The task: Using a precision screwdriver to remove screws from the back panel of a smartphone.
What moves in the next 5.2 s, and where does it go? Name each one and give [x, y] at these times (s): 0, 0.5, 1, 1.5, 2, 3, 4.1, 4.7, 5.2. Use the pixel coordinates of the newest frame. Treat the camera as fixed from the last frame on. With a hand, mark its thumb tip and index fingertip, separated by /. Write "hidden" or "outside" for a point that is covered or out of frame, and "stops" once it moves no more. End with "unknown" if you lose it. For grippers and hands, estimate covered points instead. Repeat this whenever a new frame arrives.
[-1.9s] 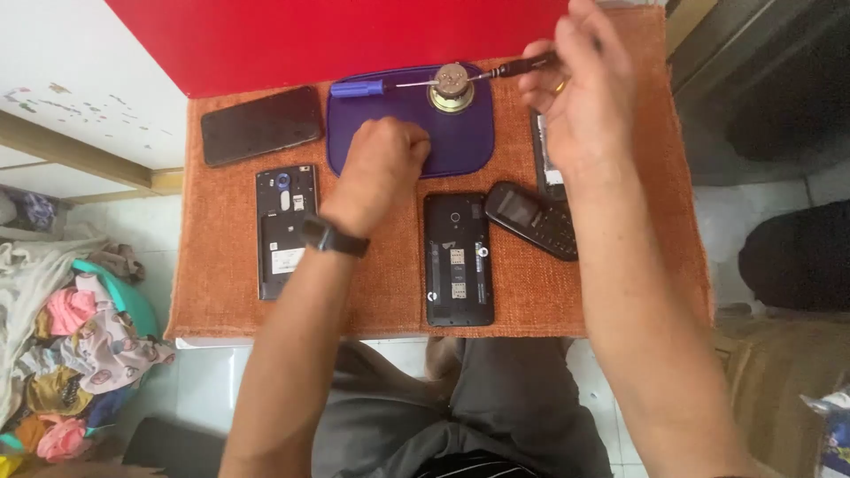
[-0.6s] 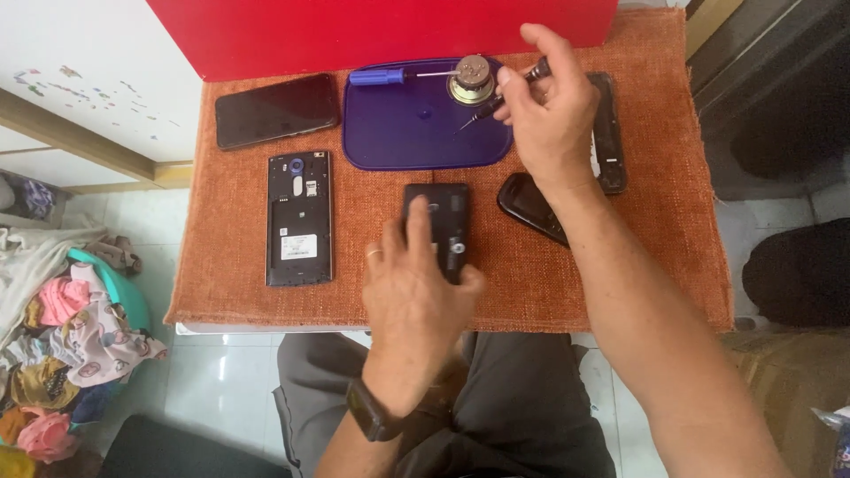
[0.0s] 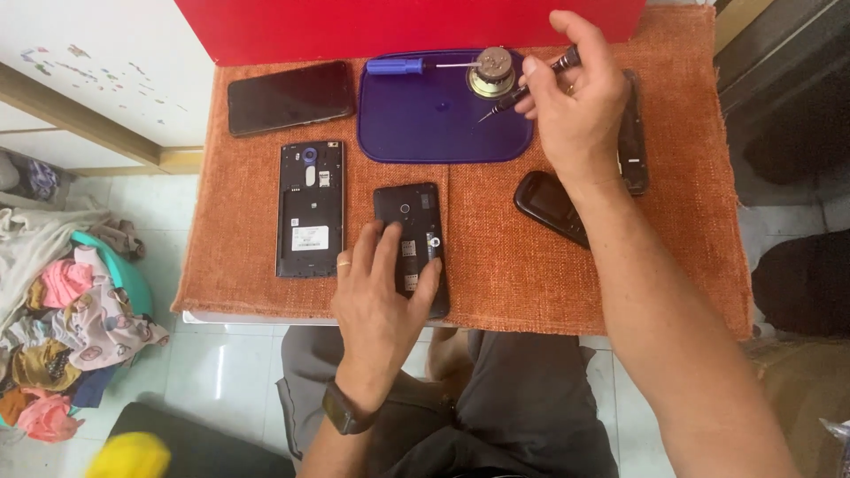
black precision screwdriver: [529, 85] [524, 90] [522, 100] [469, 146] [469, 146] [460, 151] [416, 147] [410, 153] [414, 146]
left hand: [434, 259]/[394, 227] [422, 261]/[399, 243] [448, 301]/[413, 255] [448, 293]/[414, 259] [448, 289]/[410, 241] [448, 288]/[412, 242] [447, 285]/[411, 241] [434, 283]/[414, 240] [439, 274]/[415, 224]
right hand: [529, 61]/[549, 19] [525, 66]/[545, 21] [538, 80]/[538, 25] [473, 121]/[468, 89] [473, 123]/[466, 87] [463, 132]/[451, 97] [387, 157]/[374, 111] [398, 151]/[366, 122] [392, 143]/[386, 123]

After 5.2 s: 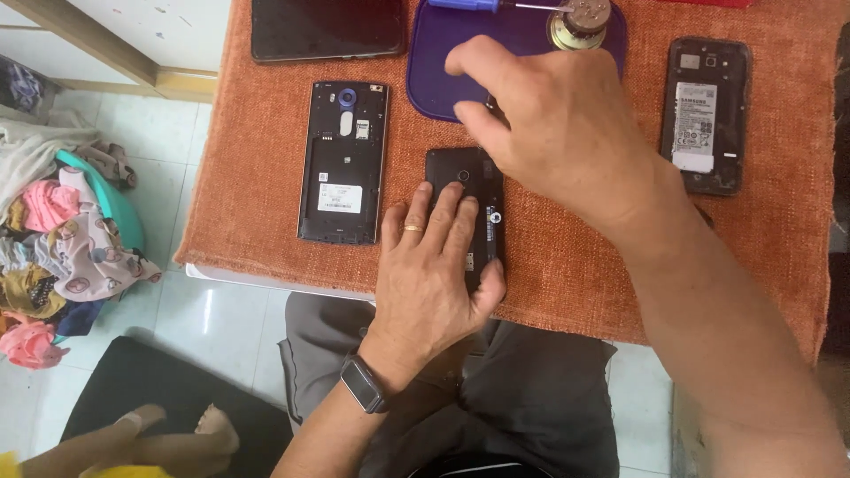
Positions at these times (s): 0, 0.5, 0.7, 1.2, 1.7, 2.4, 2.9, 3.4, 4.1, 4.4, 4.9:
black precision screwdriver: [494, 106] [482, 118] [483, 119] [494, 114] [492, 122] [499, 111] [499, 111] [497, 109] [499, 108] [493, 119] [490, 124]
right hand: [466, 99]/[467, 72] [476, 112]/[423, 78] [480, 121]/[418, 85] [480, 110]/[428, 76] [478, 116]/[439, 81] [490, 102]/[463, 70] [489, 107]/[460, 74] [486, 108]/[446, 70] [488, 100]/[455, 57] [485, 121]/[438, 76] [489, 122]/[432, 84]

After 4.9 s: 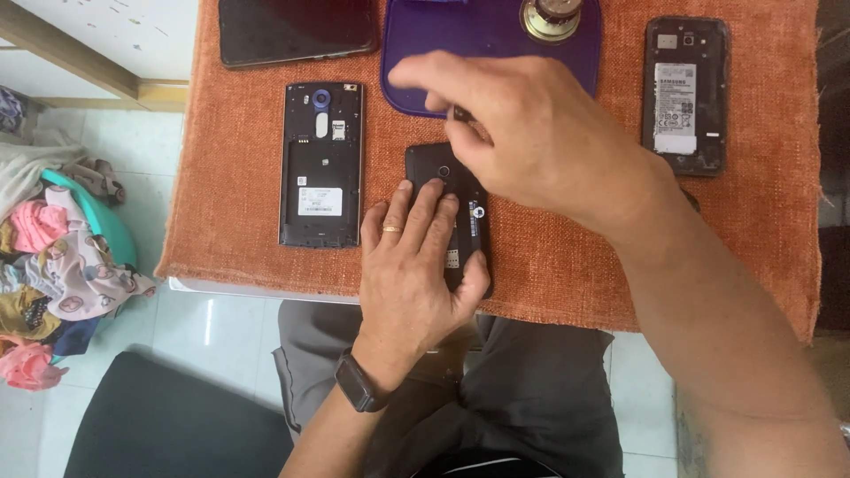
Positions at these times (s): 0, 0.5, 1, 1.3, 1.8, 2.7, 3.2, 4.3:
black precision screwdriver: [461, 116] [468, 108] [465, 109] [461, 113] [464, 112] [467, 105] [476, 94] [478, 97]
right hand: [461, 114]/[398, 78] [458, 109]/[409, 69] [454, 113]/[403, 76] [452, 101]/[406, 74] [457, 97]/[410, 79] [458, 96]/[415, 69] [460, 94]/[429, 53] [462, 87]/[436, 58]

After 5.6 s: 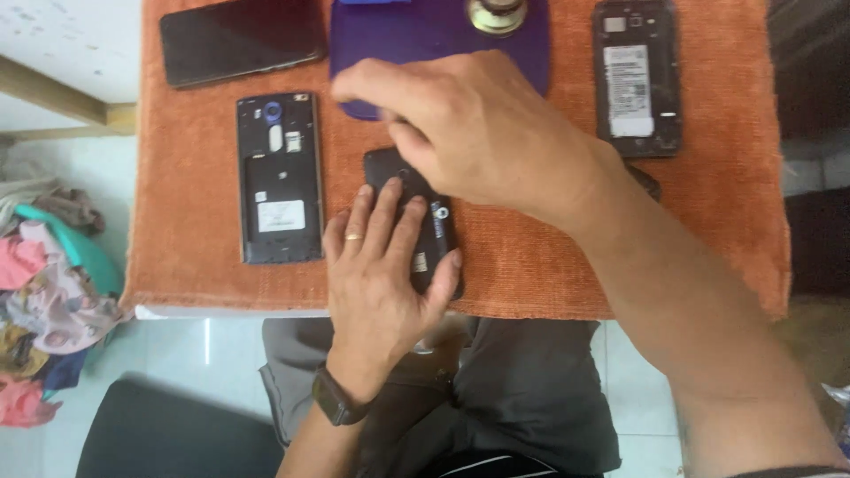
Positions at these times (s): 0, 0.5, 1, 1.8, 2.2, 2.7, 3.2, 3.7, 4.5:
black precision screwdriver: [392, 116] [413, 110] [412, 108] [412, 105] [404, 123] [406, 121] [409, 109] [413, 99] hidden
right hand: [402, 109]/[340, 93] [411, 107]/[350, 82] [404, 105]/[352, 74] [401, 96]/[365, 71] [390, 115]/[344, 105] [403, 119]/[335, 97] [406, 108]/[345, 76] [400, 91]/[359, 58] [401, 99]/[364, 72]

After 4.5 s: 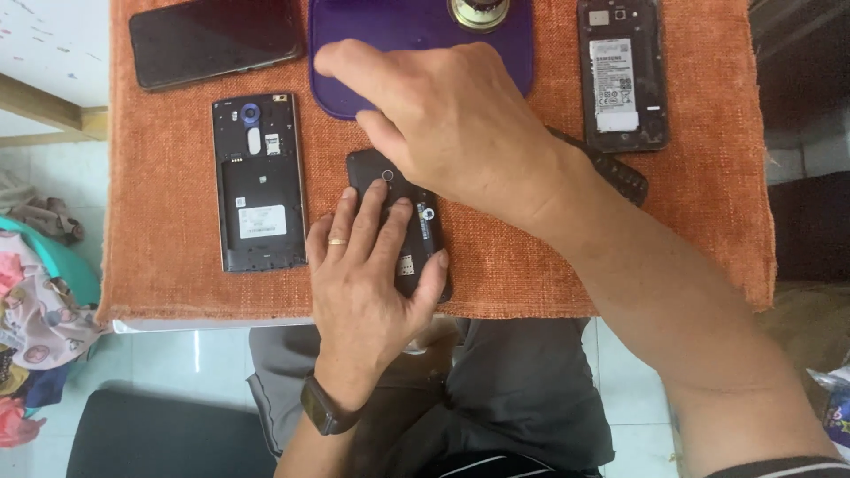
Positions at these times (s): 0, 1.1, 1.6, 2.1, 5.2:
right hand: [381, 99]/[340, 72] [371, 101]/[330, 71] [374, 100]/[312, 86] [389, 103]/[323, 73] [392, 115]/[317, 102]

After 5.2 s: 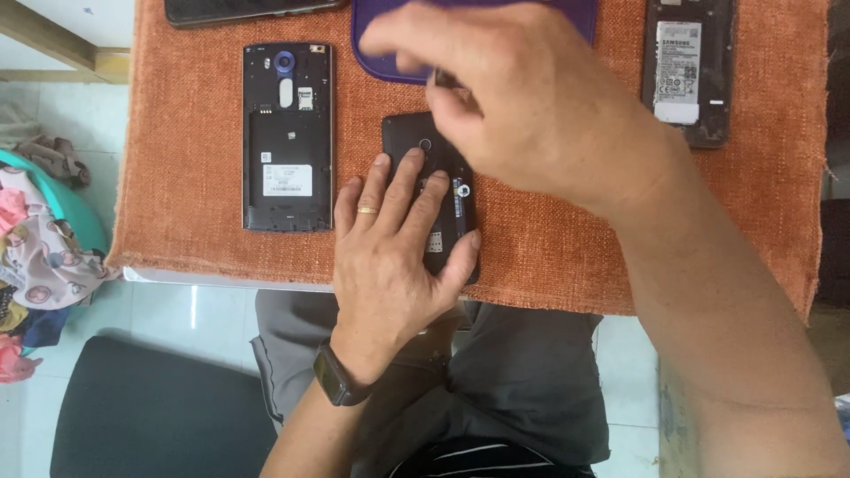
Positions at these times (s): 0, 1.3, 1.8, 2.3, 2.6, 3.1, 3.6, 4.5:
black precision screwdriver: [444, 80] hidden [449, 68] [446, 81] [445, 90] [457, 59] [449, 69] [450, 69]

